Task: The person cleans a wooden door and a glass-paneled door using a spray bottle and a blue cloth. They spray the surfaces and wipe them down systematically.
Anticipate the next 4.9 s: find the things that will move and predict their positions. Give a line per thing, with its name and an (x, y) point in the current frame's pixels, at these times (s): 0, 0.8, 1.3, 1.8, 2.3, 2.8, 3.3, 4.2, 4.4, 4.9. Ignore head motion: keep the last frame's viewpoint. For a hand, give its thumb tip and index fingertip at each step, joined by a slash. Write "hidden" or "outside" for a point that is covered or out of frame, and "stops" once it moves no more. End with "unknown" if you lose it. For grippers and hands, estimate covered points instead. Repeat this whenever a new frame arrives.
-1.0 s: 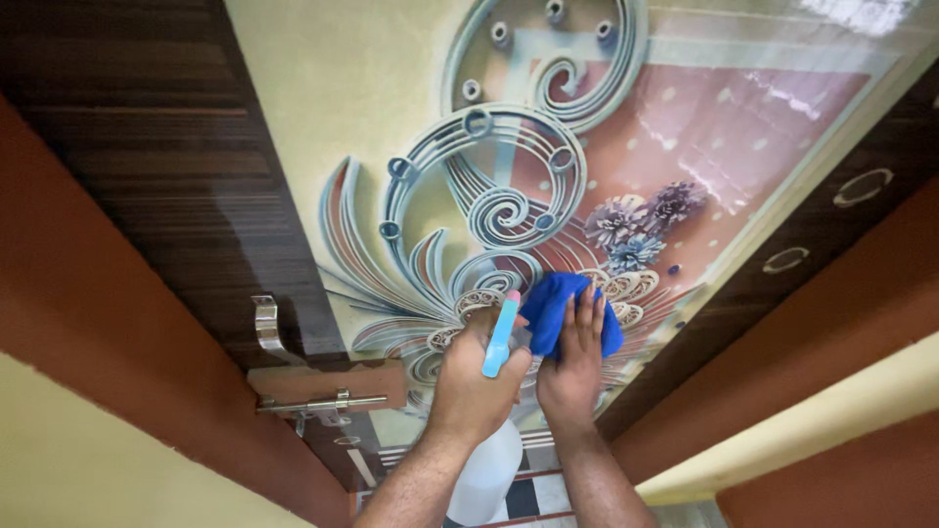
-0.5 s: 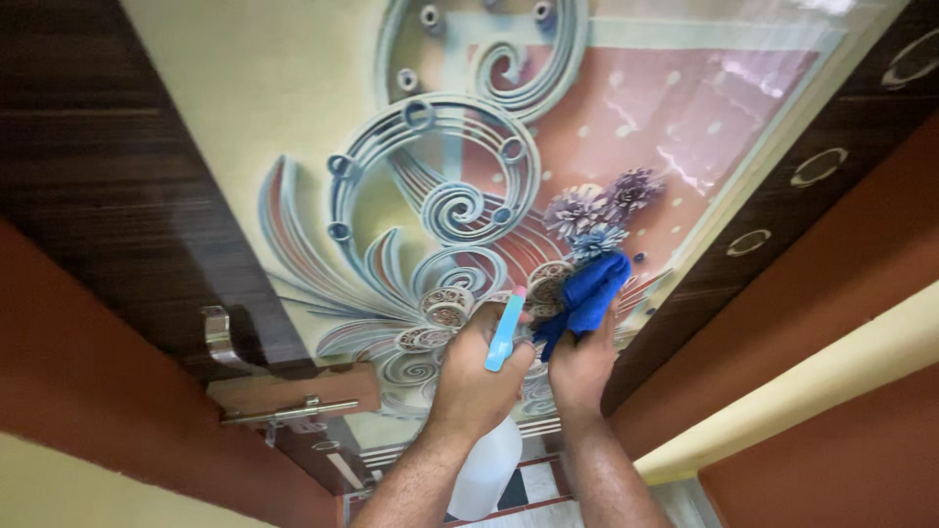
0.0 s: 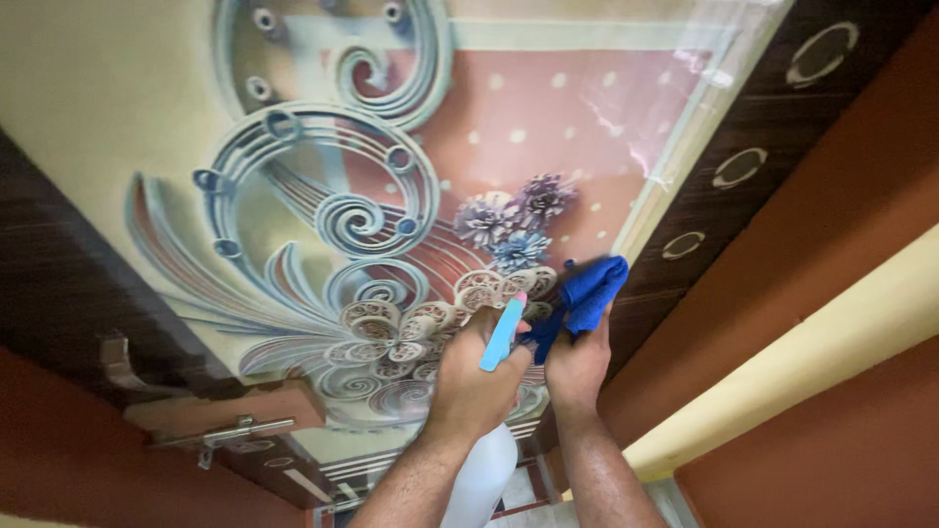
spray bottle with blue nozzle: (487, 436) (543, 413) (556, 400) (593, 395) (612, 401) (602, 399) (575, 400) (472, 435) (450, 441) (448, 454)
blue cloth: (587, 298) (590, 290) (599, 299) (653, 289) (679, 283) (667, 276) (631, 289) (587, 332) (573, 336) (570, 350)
left hand: (520, 353)/(521, 329) (567, 327)/(561, 303) (584, 322)/(577, 298) (624, 320)/(617, 301) (643, 335)/(634, 320) (639, 329)/(624, 306) (612, 326)/(599, 301) (517, 358)/(512, 332) (496, 361)/(493, 334) (504, 374)/(503, 344)
right hand: (571, 325)/(600, 286) (562, 315)/(577, 266) (582, 322)/(590, 280) (636, 302)/(672, 267) (663, 294)/(675, 288) (656, 292)/(691, 260) (613, 301)/(634, 268) (581, 324)/(595, 316) (595, 320)/(584, 301) (571, 328)/(580, 305)

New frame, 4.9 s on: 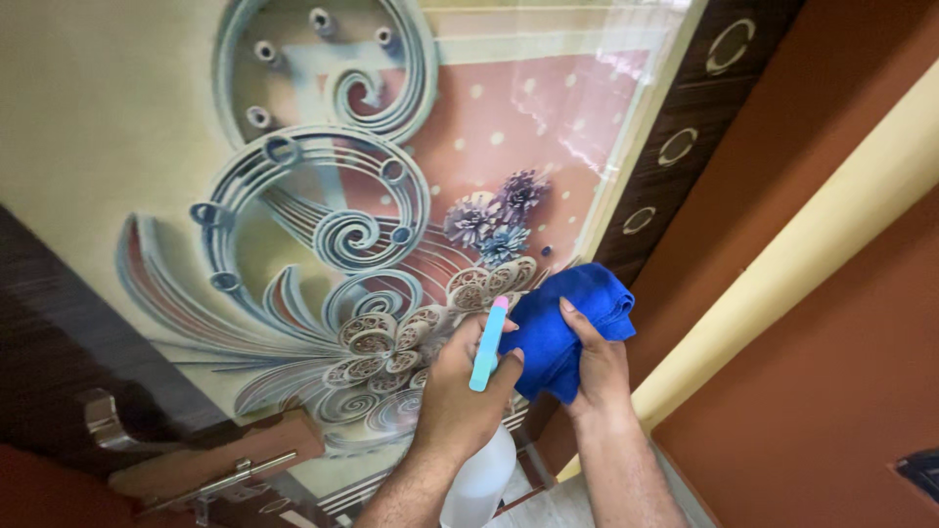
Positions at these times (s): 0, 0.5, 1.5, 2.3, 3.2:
spray bottle with blue nozzle: (481, 437) (605, 400) (695, 360) (633, 373) outside
blue cloth: (566, 326) (682, 289) (764, 288) (753, 362) outside
left hand: (520, 354)/(512, 328) (645, 329)/(638, 306) (738, 308)/(736, 289) (696, 342)/(702, 327) outside/(893, 508)
right hand: (566, 305)/(567, 284) (673, 279)/(682, 253) (754, 280)/(755, 263) (741, 340)/(769, 334) outside

